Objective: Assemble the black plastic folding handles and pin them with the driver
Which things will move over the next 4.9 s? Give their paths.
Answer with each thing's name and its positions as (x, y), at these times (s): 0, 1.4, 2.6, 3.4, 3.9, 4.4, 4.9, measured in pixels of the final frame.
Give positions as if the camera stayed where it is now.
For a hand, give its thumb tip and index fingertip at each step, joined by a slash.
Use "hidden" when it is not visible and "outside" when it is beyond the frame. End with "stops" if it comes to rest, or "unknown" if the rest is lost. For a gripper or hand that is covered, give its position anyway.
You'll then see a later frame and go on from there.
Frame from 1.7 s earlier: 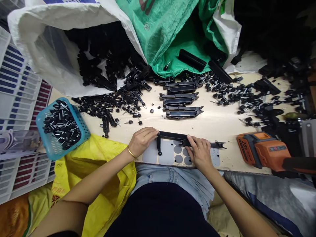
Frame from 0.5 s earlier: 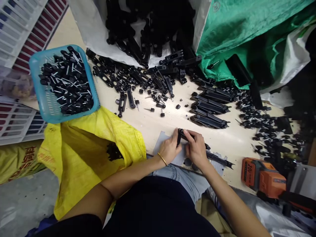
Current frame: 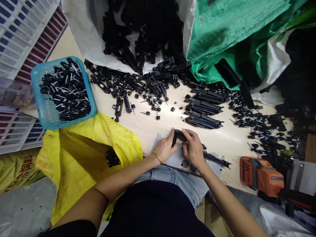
black folding handle: (198, 149) (201, 159) (218, 187) (199, 142) (201, 136) (207, 137) (203, 138)
black plastic handle channel: (247, 94) (247, 94) (247, 94) (247, 94) (247, 98) (263, 106) (208, 169)
left hand: (175, 145)/(173, 128) (194, 162)/(207, 149) (246, 213)/(253, 190) (201, 154)/(213, 147) (196, 142)/(216, 135) (209, 150)/(221, 141) (167, 83)/(166, 77)
right hand: (186, 143)/(180, 129) (213, 172)/(216, 159) (222, 171)/(219, 163) (260, 121)/(265, 116) (255, 108)/(260, 105) (277, 117)/(270, 118) (220, 162)/(219, 166)

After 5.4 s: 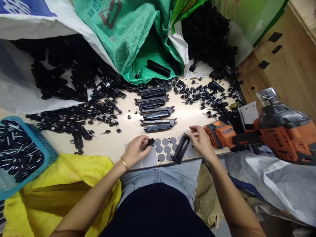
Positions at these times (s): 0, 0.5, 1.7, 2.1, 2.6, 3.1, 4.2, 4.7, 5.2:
black plastic handle channel: (181, 148) (184, 148) (171, 147) (172, 146) (171, 147) (170, 145) (171, 149) (171, 145) (167, 142)
short black link arm: (149, 143) (157, 146) (165, 145) (166, 144) (165, 142) (164, 144) (157, 142) (158, 152) (158, 163)
left hand: (148, 143)/(148, 138) (158, 148)/(159, 141) (167, 146)/(168, 140) (167, 146)/(170, 139) (167, 143)/(170, 138) (167, 143)/(166, 138) (160, 144)/(161, 136) (165, 147)/(168, 143) (164, 147)/(166, 140)
right hand: (188, 133)/(188, 131) (179, 142)/(184, 138) (171, 148)/(170, 140) (171, 147)/(169, 139) (171, 148)/(168, 139) (170, 146)/(169, 138) (176, 154)/(173, 145) (193, 99)/(193, 94) (198, 61)/(198, 58)

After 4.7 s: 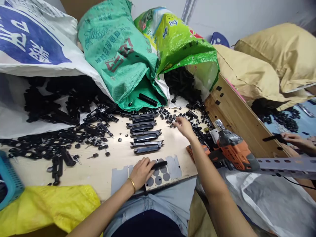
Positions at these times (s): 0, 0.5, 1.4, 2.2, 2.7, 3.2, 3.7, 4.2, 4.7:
black plastic handle channel: (158, 165) (155, 164) (155, 166) (156, 162) (156, 164) (157, 167) (159, 175) (156, 178) (156, 176)
short black link arm: (146, 174) (147, 187) (145, 185) hidden hidden (154, 207) hidden hidden hidden
black forked handle arm: hidden hidden (179, 161) (186, 159) (185, 158) (177, 154) (171, 154) (164, 154) (169, 153)
left hand: (152, 168)/(156, 163) (152, 167)/(153, 161) (148, 165)/(153, 163) (162, 161)/(162, 160) (159, 167)/(162, 158) (160, 171)/(160, 166) (160, 182)/(160, 171) (156, 186)/(157, 187) (155, 180)/(156, 182)
right hand: (174, 123)/(174, 119) (176, 97)/(175, 95) (181, 160)/(185, 154) (179, 161)/(174, 163) (177, 157)/(172, 162) (170, 154)/(169, 164) (165, 156)/(166, 166) (159, 157)/(162, 168) (164, 155)/(163, 164)

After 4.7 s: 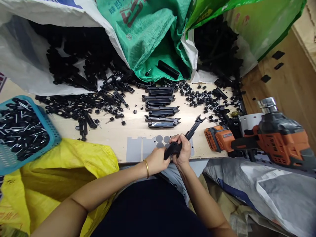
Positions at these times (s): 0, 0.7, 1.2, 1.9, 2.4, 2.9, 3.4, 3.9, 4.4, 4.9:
black plastic handle channel: (169, 151) (160, 139) (160, 138) (158, 134) (158, 134) (158, 134) (159, 135) (158, 135) (155, 133) (156, 132)
short black link arm: hidden (144, 155) (142, 153) (144, 143) (144, 143) (144, 142) (143, 143) (144, 142) (145, 139) (147, 136)
black forked handle arm: (191, 132) (183, 138) (184, 137) (179, 141) (179, 141) (181, 141) (180, 143) (185, 144) (177, 143) (173, 144)
black-headed metal pin: hidden hidden hidden hidden (127, 123) (140, 126) (144, 131) hidden hidden hidden
black-headed metal pin: hidden hidden hidden (193, 111) (179, 137) hidden hidden hidden hidden hidden
left hand: (168, 155)/(169, 157) (161, 140)/(163, 135) (161, 139)/(163, 135) (124, 118)/(127, 113) (124, 125)/(127, 121) (143, 128)/(142, 123) (139, 134)/(146, 130) (144, 144)/(142, 127) (145, 146)/(142, 130) (148, 142)/(143, 127)
right hand: (182, 133)/(179, 143) (166, 143)/(166, 134) (171, 141)/(168, 134) (192, 113)/(197, 112) (181, 138)/(179, 136) (170, 137)/(171, 137) (173, 147)/(173, 136) (174, 144)/(172, 135) (154, 137)/(144, 129) (153, 135)/(143, 126)

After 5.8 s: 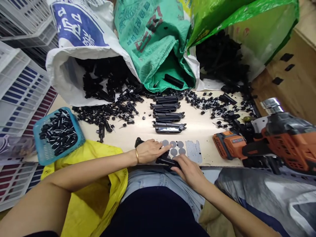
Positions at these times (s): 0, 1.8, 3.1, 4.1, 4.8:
black plastic handle channel: (157, 157) (168, 147) stops
orange cordless driver: (267, 145) (220, 114) (192, 106) (198, 129) (199, 147)
left hand: (158, 153)/(171, 146) (183, 107)/(172, 97) (182, 110)/(177, 99) unknown
right hand: (172, 169)/(174, 164) (196, 104)/(201, 104) (167, 107)/(167, 105) (172, 131)/(172, 128) (171, 150)/(167, 146)

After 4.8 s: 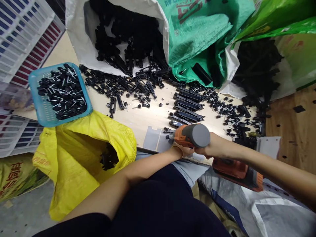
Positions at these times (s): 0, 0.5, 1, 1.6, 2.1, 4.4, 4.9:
black plastic handle channel: (178, 141) (178, 141) (178, 141) (178, 141) (178, 141) (184, 136) (182, 136)
orange cordless driver: (213, 151) (219, 145) (247, 106) (250, 120) (248, 124) (271, 181) (282, 174)
left hand: (197, 148)/(197, 136) (199, 151)/(198, 135) (196, 102)/(199, 92) (195, 103)/(197, 93) (197, 104)/(198, 94) (194, 144)/(197, 137) (195, 143)/(194, 142)
right hand: (197, 151)/(191, 145) (206, 148)/(201, 141) (228, 106)/(223, 101) (229, 117)/(227, 114) (230, 121)/(227, 118) (252, 171)/(250, 160) (266, 165)/(263, 161)

